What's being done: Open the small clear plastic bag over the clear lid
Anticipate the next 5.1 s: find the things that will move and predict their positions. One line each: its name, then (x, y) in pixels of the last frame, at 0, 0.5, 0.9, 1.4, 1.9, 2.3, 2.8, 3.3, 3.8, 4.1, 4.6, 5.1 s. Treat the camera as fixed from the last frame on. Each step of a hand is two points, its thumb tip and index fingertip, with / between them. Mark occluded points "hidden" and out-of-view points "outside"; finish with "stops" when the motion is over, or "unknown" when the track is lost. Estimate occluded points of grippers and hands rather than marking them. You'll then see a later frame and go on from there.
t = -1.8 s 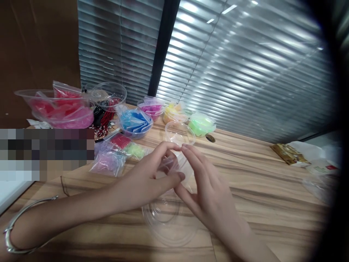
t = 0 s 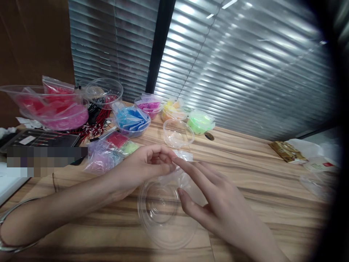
small clear plastic bag: (184, 183) (184, 179) (180, 179) (176, 189) (180, 181) (180, 171) (180, 176) (184, 183) (184, 191) (183, 191) (176, 192) (178, 192)
left hand: (179, 167)/(178, 160) (177, 178)/(182, 153) (178, 176)/(176, 153) (185, 178)/(178, 174) (176, 186)/(189, 166) (174, 178)/(180, 154) (180, 187)/(180, 165) (183, 194)/(186, 175) (176, 201)/(186, 185) (176, 197)/(187, 184) (170, 189)/(181, 175) (168, 188)/(176, 181)
right hand: (183, 190)/(173, 156) (182, 192)/(177, 156) (179, 194)/(171, 164) (179, 201)/(173, 175) (185, 186)/(176, 168) (183, 192)/(175, 167) (179, 197)/(170, 176) (177, 205)/(172, 189) (176, 205)/(177, 205) (176, 204)/(175, 200) (170, 205)/(167, 188) (169, 204)/(170, 190)

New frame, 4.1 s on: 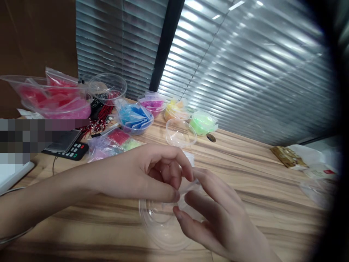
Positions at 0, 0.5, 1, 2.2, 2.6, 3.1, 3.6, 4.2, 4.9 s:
small clear plastic bag: (188, 191) (181, 192) (182, 193) (181, 192) (183, 193) (194, 190) (206, 211) (218, 217) (208, 208)
left hand: (182, 198)/(193, 185) (175, 189)/(187, 176) (172, 188)/(180, 181) (178, 215)/(202, 178) (181, 217)/(195, 179) (180, 206)/(183, 168) (180, 212)/(181, 180) (182, 229)/(179, 190) (183, 216)/(175, 183)
right hand: (180, 205)/(179, 201) (174, 206)/(170, 187) (173, 204)/(173, 190) (185, 203)/(187, 202) (188, 207)/(187, 196) (198, 209)/(208, 177) (214, 212)/(217, 178) (197, 187)/(187, 163) (186, 169)/(174, 153)

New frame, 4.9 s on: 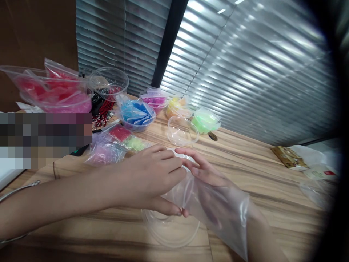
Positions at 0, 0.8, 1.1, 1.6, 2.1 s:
small clear plastic bag: (212, 207) (206, 208) (213, 207) (200, 180) (189, 151)
left hand: (186, 214)/(177, 181) (181, 212)/(177, 182) (184, 212)/(176, 184) (178, 182)/(176, 158) (171, 152)/(158, 136)
right hand: (189, 167)/(177, 151) (188, 176)/(183, 150) (192, 173)/(185, 149) (210, 160)/(206, 143) (206, 150)/(213, 138)

